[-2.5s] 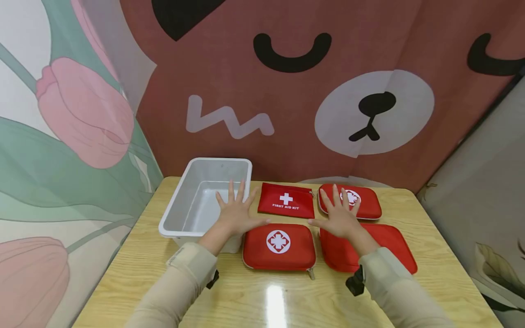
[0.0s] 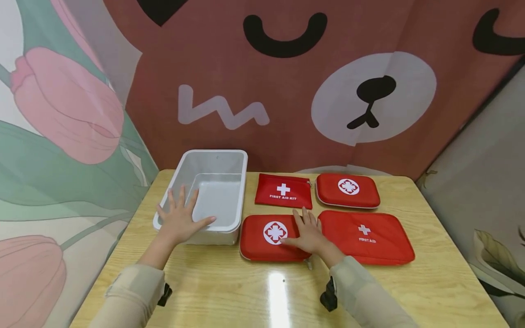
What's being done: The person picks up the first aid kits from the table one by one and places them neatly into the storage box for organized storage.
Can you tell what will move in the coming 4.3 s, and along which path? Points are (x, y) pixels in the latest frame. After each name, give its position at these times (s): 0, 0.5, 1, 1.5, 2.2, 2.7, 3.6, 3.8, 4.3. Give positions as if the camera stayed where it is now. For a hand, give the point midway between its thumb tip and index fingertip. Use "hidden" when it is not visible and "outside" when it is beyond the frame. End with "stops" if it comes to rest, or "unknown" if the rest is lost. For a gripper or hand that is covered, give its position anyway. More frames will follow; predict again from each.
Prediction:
left hand: (207, 204) (198, 208) (190, 210) (182, 210) (178, 212) stops
right hand: (290, 225) (292, 228) (295, 229) (298, 229) (298, 239) (302, 235) (300, 238) stops

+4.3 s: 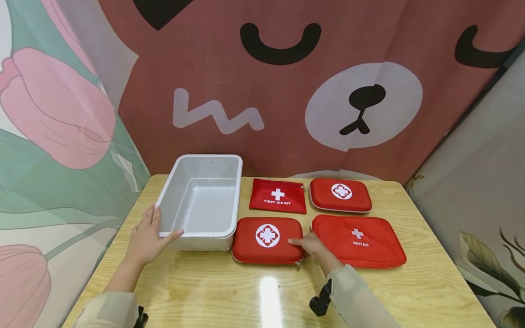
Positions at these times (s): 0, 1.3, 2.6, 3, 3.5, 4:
red hard-shell first aid case with round logo: (267, 241) (268, 235) (275, 218) (278, 210) (274, 203) (263, 196)
right hand: (294, 242) (300, 233) (310, 217) (315, 211) (312, 206) (303, 199)

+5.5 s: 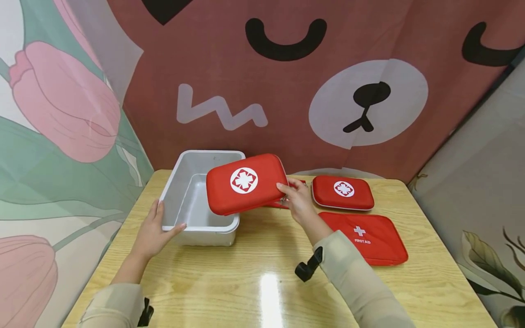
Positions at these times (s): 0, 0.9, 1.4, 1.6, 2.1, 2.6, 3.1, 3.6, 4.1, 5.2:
red hard-shell first aid case with round logo: (246, 184) (230, 184) (223, 185) (219, 186) (213, 190) (210, 193) (208, 196) (206, 198) (206, 200) (201, 204)
right hand: (282, 181) (264, 175) (255, 173) (250, 173) (242, 174) (236, 176) (229, 179) (222, 181) (218, 181) (212, 186)

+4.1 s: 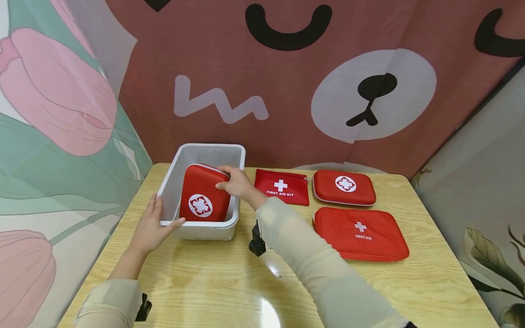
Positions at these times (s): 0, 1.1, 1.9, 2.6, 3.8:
right hand: (217, 176) (211, 181) (219, 175) (218, 180) (230, 179)

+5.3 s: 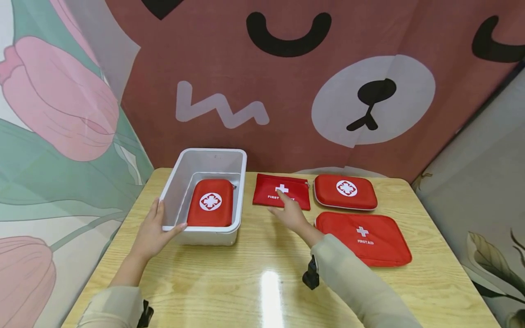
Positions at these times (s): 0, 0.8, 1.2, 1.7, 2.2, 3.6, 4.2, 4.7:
right hand: (274, 198) (297, 209) (304, 212) (316, 215) (328, 219) (372, 232) (393, 239) (407, 248)

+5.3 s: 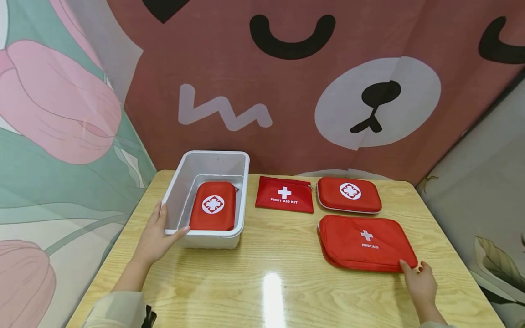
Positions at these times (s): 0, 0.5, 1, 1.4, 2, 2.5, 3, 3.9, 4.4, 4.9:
large red soft first aid bag: (367, 243) (367, 243) (368, 243) (368, 244) (368, 243) (368, 244) (368, 242) (364, 237) (352, 231) (341, 225)
right hand: (418, 261) (417, 263) (408, 265) (408, 264) (413, 261) (413, 258) (415, 258) (413, 250) (399, 243) (387, 236)

